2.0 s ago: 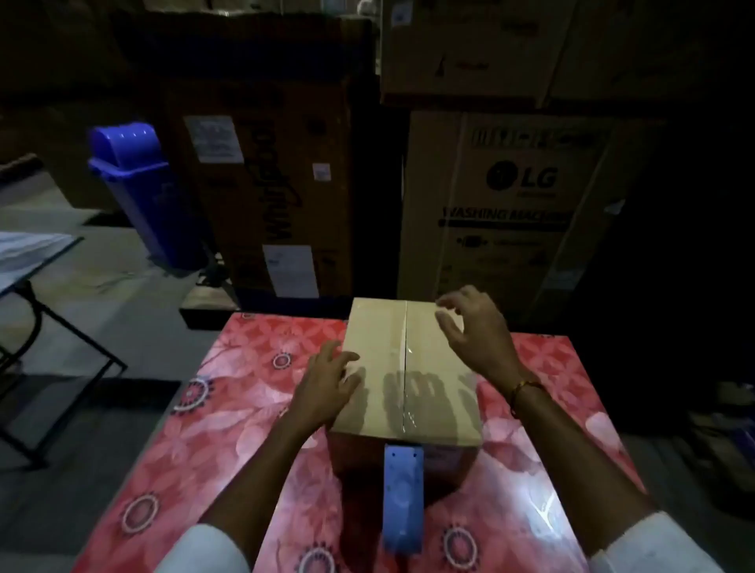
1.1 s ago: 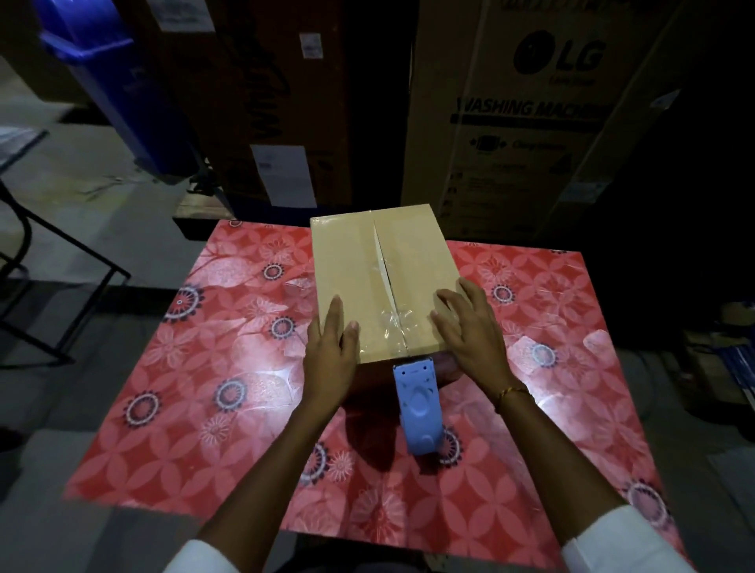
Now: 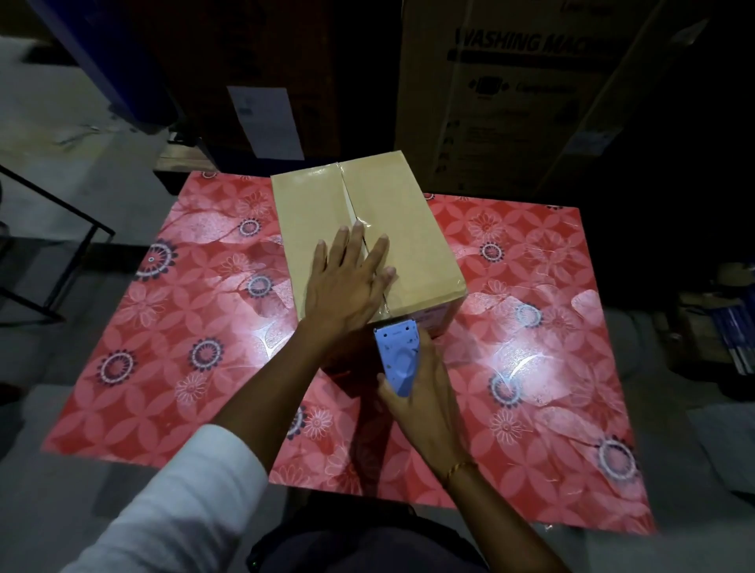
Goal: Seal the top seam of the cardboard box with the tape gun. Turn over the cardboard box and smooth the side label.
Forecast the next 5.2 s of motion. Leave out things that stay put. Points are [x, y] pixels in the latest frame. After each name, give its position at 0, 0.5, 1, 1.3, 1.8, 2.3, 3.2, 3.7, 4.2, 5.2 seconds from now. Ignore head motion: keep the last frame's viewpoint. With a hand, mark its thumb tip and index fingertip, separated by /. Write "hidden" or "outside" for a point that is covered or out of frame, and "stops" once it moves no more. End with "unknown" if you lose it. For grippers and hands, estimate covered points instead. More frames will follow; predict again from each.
blue tape gun with clear tape roll: [401, 364] [406, 371] [407, 376] [409, 381] [413, 391] [413, 398] [420, 422] [451, 433] [506, 413] [503, 413]
left hand: [386, 267]/[379, 234] [386, 268]/[380, 235] [385, 267]/[380, 235] [386, 267]/[380, 235] [386, 268]/[380, 236] [386, 267]/[380, 237] [407, 363]/[402, 346] [420, 365]/[413, 362] [479, 397]/[484, 395] [436, 361]/[439, 353]
right hand: [381, 380]/[417, 326] [386, 394]/[417, 335] [389, 401]/[424, 341] [388, 404]/[425, 347] [388, 414]/[426, 361] [390, 416]/[425, 369] [392, 387]/[402, 384] [438, 406]/[448, 402] [520, 390]/[509, 409] [487, 338]/[489, 309]

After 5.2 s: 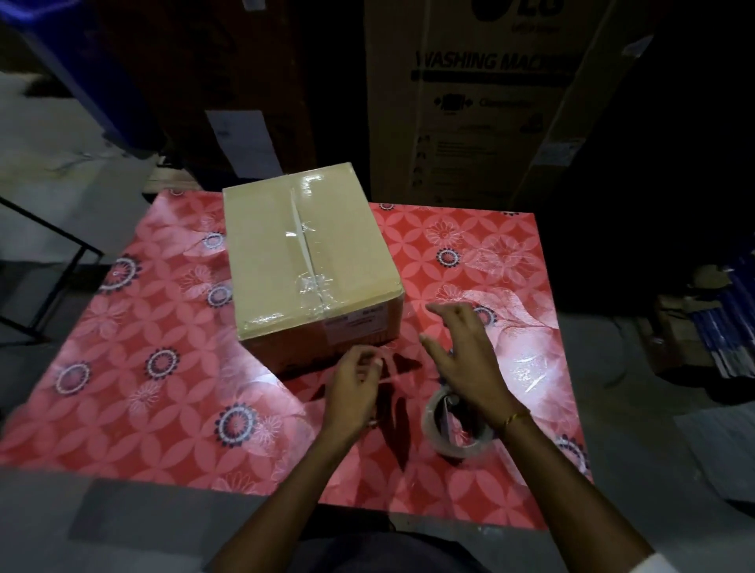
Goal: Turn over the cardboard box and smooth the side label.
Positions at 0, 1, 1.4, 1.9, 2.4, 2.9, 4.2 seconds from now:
taped cardboard box: [313, 266] [306, 254] [299, 254] [289, 256] [286, 243] [285, 240] [284, 236]
left hand: [377, 362]/[381, 354] [294, 314]/[255, 272] [253, 256]/[225, 233] [214, 197]/[200, 191] [211, 170]/[202, 179] [209, 161]/[199, 173] [210, 156]/[201, 166]
right hand: [423, 337]/[427, 308] [333, 302]/[346, 277] [309, 251]/[334, 224] [277, 222]/[318, 192] [272, 211]/[300, 168] [248, 214]/[287, 163] [233, 187]/[280, 162]

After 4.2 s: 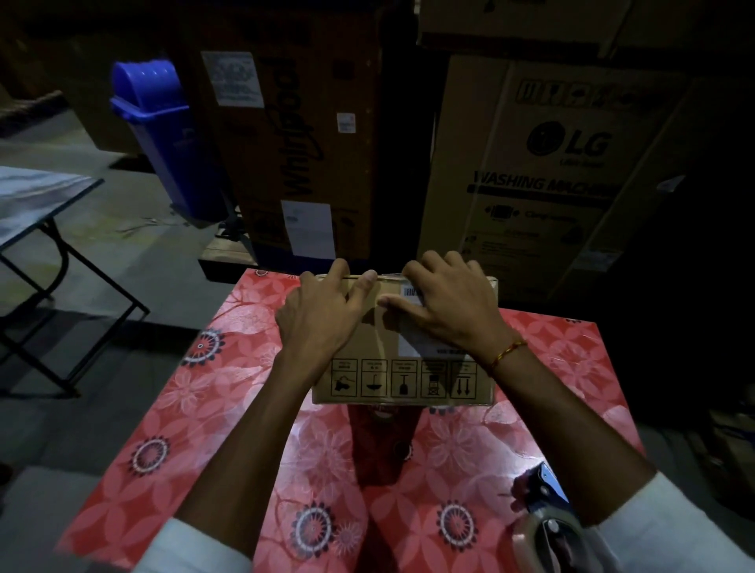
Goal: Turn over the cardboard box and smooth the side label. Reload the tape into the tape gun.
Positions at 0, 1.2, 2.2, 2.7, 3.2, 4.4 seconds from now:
taped cardboard box: [399, 338] [398, 347] [413, 350] [392, 348] [362, 344] [367, 343]
blue tape gun with clear tape roll: [550, 526] [550, 526] [550, 526] [550, 526] [550, 526] [583, 540]
left hand: [369, 274]/[346, 276] [399, 332]/[337, 258] [359, 380]/[360, 349] [334, 381]/[337, 353] [315, 360]/[298, 345] [527, 481]/[506, 459]
right hand: [384, 301]/[410, 277] [418, 333]/[432, 281] [465, 381]/[474, 350] [445, 390]/[452, 356] [416, 383]/[421, 356] [555, 520]/[551, 495]

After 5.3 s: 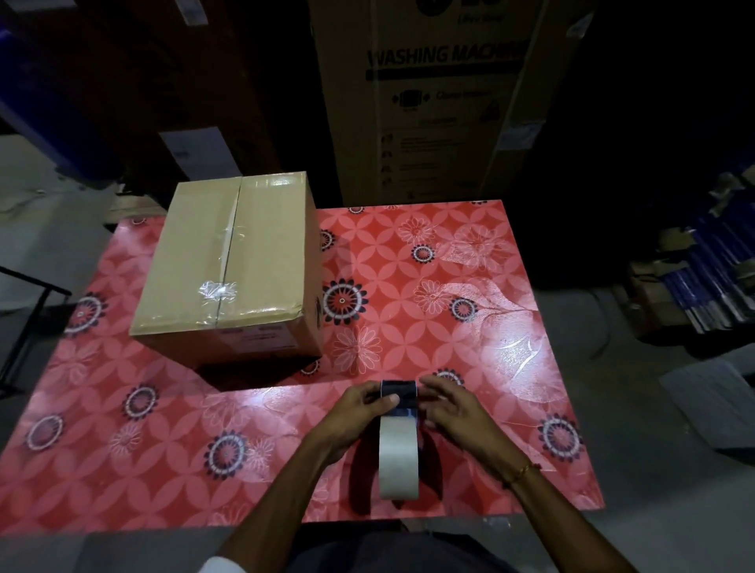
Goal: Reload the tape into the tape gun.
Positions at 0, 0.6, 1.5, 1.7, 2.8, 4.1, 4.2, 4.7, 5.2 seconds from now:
blue tape gun with clear tape roll: [399, 439] [400, 449] [399, 450] [405, 449] [408, 450] [411, 449] [413, 449] [408, 445] [412, 442]
left hand: [400, 399]/[403, 390] [403, 408]/[400, 400] [415, 416]/[412, 392] [427, 422]/[414, 392] [403, 384]/[407, 384] [407, 388]/[411, 394] [406, 387]/[411, 394] [395, 382]/[395, 389] [392, 385]/[392, 391]
right hand: [422, 409]/[414, 382] [395, 389]/[396, 395] [407, 376]/[410, 384] [412, 367]/[416, 378] [411, 366]/[415, 373] [420, 384]/[418, 391] [423, 385]/[421, 391] [423, 384]/[422, 389] [419, 384]/[417, 383]

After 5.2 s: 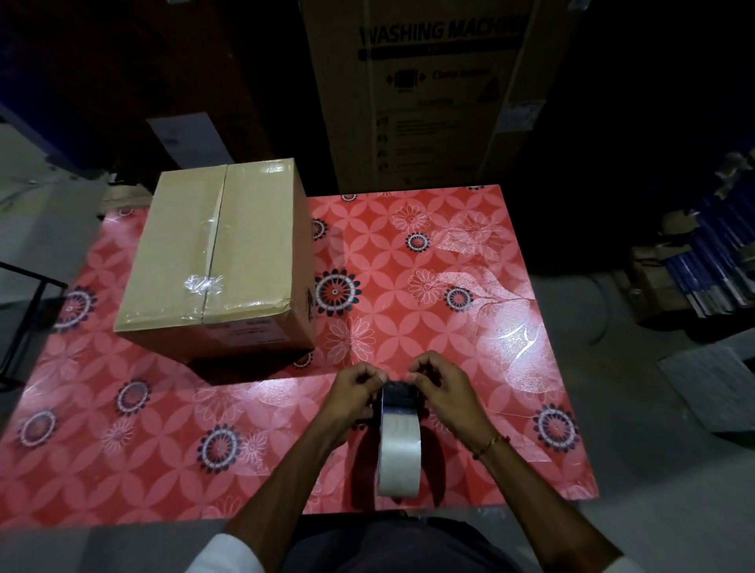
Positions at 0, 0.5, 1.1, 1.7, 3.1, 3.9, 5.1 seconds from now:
left hand: [385, 378]/[385, 383] [386, 379]/[387, 384] [382, 370]/[392, 384] [392, 379]/[387, 387] [393, 382]/[387, 390] [395, 381]/[393, 388] [402, 397]/[396, 393]
right hand: [413, 376]/[411, 375] [422, 378]/[411, 381] [423, 380]/[411, 384] [421, 380]/[410, 382] [418, 385]/[406, 371] [405, 383]/[406, 389] [407, 395]/[406, 392]

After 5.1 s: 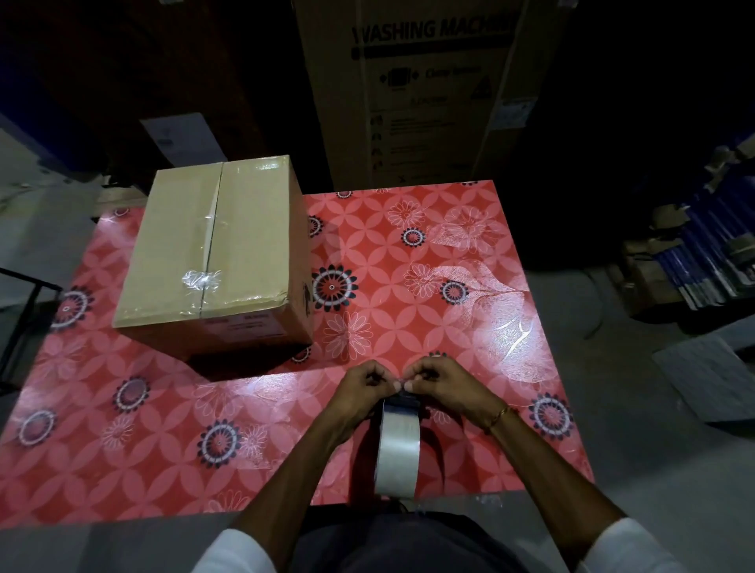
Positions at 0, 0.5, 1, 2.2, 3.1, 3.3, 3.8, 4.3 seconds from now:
blue tape gun with clear tape roll: [398, 443] [397, 442] [401, 446] [406, 441] [412, 397] [418, 385] [436, 368] [443, 348]
left hand: [399, 388]/[393, 385] [401, 391]/[396, 391] [396, 389]/[392, 388] [396, 373]/[395, 383] [373, 331]/[380, 341] [379, 329]/[375, 341] [413, 335]/[412, 335] [430, 321]/[426, 308]
right hand: [405, 386]/[404, 383] [403, 383]/[405, 389] [406, 391]/[411, 395] [402, 373]/[399, 380] [414, 381]/[403, 370] [418, 370]/[412, 359] [438, 349]/[438, 335] [443, 328]/[448, 318]

